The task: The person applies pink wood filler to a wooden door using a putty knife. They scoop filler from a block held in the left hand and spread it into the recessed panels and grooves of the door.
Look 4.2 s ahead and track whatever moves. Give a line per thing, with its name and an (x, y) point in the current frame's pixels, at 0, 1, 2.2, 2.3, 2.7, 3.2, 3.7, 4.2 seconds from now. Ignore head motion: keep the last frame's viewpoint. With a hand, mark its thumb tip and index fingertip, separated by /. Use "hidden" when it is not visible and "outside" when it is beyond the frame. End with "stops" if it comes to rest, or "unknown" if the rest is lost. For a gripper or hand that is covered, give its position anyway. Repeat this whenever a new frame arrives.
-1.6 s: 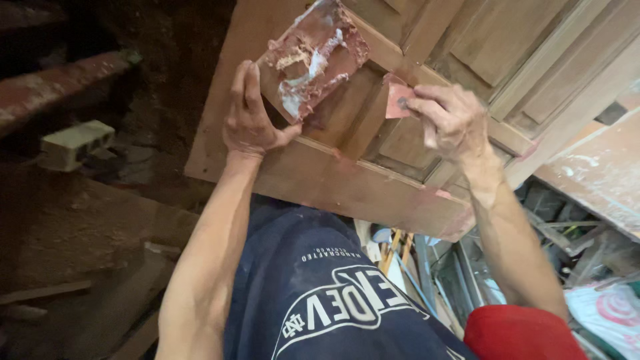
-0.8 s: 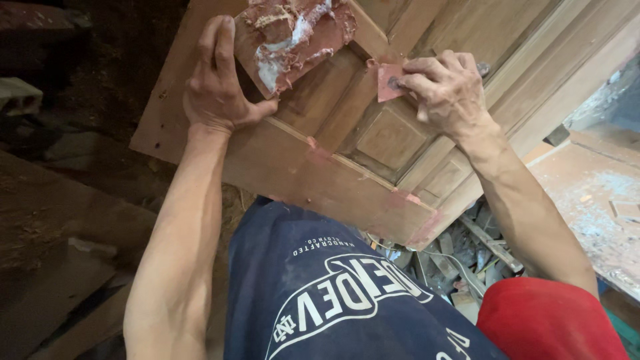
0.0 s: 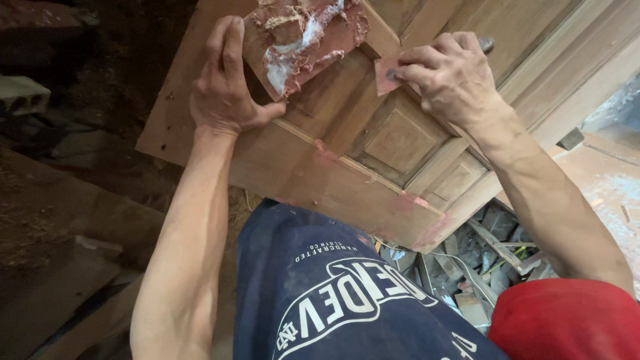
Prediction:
wooden block smeared with pink filler: (300, 42) (301, 38) (303, 30) (299, 30) (295, 26) (298, 29) (297, 28) (290, 26)
putty knife with pink-coated blade: (412, 70) (408, 105) (383, 129) (391, 131) (393, 112) (394, 116) (368, 125) (375, 104)
right hand: (416, 83)/(405, 77) (413, 115)/(403, 95) (378, 125)/(389, 109) (390, 133)/(400, 117) (393, 110)/(403, 98) (393, 119)/(396, 104) (377, 121)/(394, 94) (397, 96)/(401, 78)

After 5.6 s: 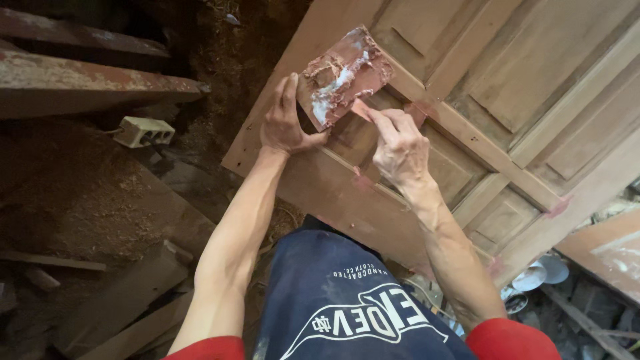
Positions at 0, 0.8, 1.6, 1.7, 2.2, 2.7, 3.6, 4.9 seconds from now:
wooden block smeared with pink filler: (342, 79) (332, 72) (329, 71) (330, 72) (329, 73) (335, 77) (341, 77) (342, 77)
putty knife with pink-coated blade: (382, 126) (422, 147) (420, 155) (408, 149) (408, 146) (401, 134) (404, 146) (434, 171)
right hand: (385, 130)/(371, 113) (419, 143)/(424, 134) (422, 158)/(437, 137) (414, 142)/(435, 134) (408, 150)/(417, 120) (404, 132)/(431, 121) (397, 161)/(416, 131) (437, 159)/(437, 155)

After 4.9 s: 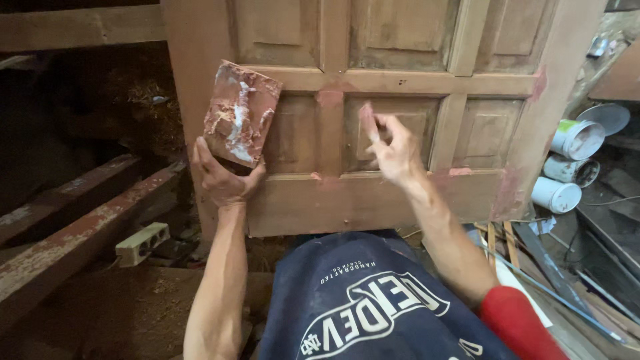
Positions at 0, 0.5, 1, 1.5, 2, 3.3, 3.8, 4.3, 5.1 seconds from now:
putty knife with pink-coated blade: (376, 140) (355, 127) (347, 128) (361, 136) (357, 139) (342, 69) (342, 63) (336, 83) (276, 147)
right hand: (370, 130)/(372, 123) (352, 132)/(359, 105) (349, 133)/(345, 107) (349, 134)/(366, 115) (349, 138)/(356, 118) (340, 78)/(322, 69) (353, 71)/(328, 67) (338, 88)/(321, 75) (278, 137)/(255, 129)

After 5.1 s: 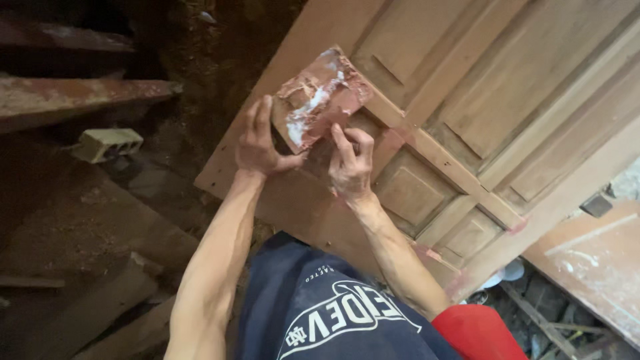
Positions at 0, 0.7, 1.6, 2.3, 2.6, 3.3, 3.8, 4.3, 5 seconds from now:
putty knife with pink-coated blade: (338, 152) (361, 149) (425, 131) (428, 146) (428, 151) (427, 147) (417, 167) (418, 156) (358, 138)
right hand: (342, 143)/(335, 127) (363, 148)/(354, 137) (427, 133)/(416, 125) (424, 149)/(406, 108) (426, 157)/(413, 111) (416, 150)/(411, 102) (412, 168)/(423, 143) (406, 157)/(409, 136) (357, 154)/(344, 122)

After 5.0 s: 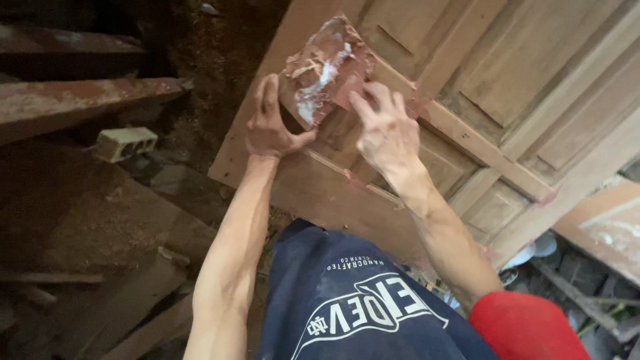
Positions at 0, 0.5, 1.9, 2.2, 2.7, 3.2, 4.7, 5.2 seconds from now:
wooden block smeared with pink filler: (325, 73) (321, 71) (315, 73) (318, 69) (319, 70) (319, 71) (319, 75) (386, 160)
putty knife with pink-coated blade: (368, 113) (460, 172) (451, 155) (433, 157) (451, 156) (435, 148) (431, 149) (468, 226)
left hand: (315, 131)/(271, 75) (309, 122)/(277, 73) (306, 126)/(276, 74) (308, 124)/(275, 72) (309, 122)/(279, 72) (309, 123)/(277, 74) (310, 128)/(276, 78) (366, 208)/(342, 181)
right hand: (368, 129)/(352, 97) (456, 169)/(470, 153) (455, 146)/(462, 141) (434, 150)/(445, 135) (440, 154)/(459, 141) (442, 136)/(451, 133) (422, 145)/(429, 139) (465, 228)/(473, 215)

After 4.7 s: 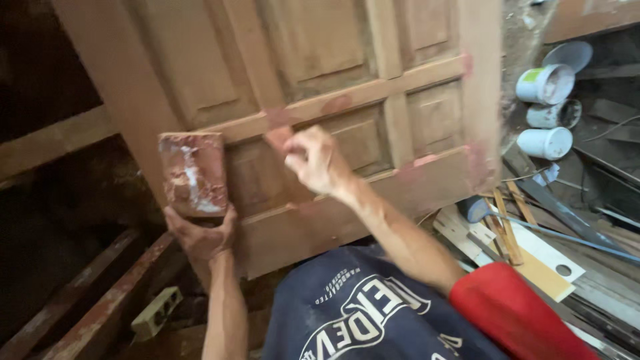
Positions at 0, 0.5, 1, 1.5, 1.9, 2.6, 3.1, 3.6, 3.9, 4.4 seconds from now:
wooden block smeared with pink filler: (194, 174) (270, 196) (364, 145) (359, 150) (361, 146) (338, 24) (340, 24) (340, 21) stops
putty knife with pink-coated blade: (299, 153) (380, 179) (433, 170) (403, 151) (415, 147) (408, 102) (407, 99) (410, 94) (411, 95) (406, 118)
left hand: (229, 207)/(163, 210) (302, 232)/(245, 246) (367, 187)/(334, 169) (362, 189)/(329, 171) (362, 186)/(328, 168) (356, 58)/(308, 38) (356, 59)/(314, 36) stops
right hand: (290, 157)/(290, 148) (377, 183)/(375, 167) (426, 179)/(423, 169) (408, 156)/(391, 155) (422, 164)/(403, 154) (405, 118)/(403, 88) (404, 112)/(400, 97) (406, 102)/(403, 84) (408, 106)/(405, 88) (402, 119)/(400, 104)

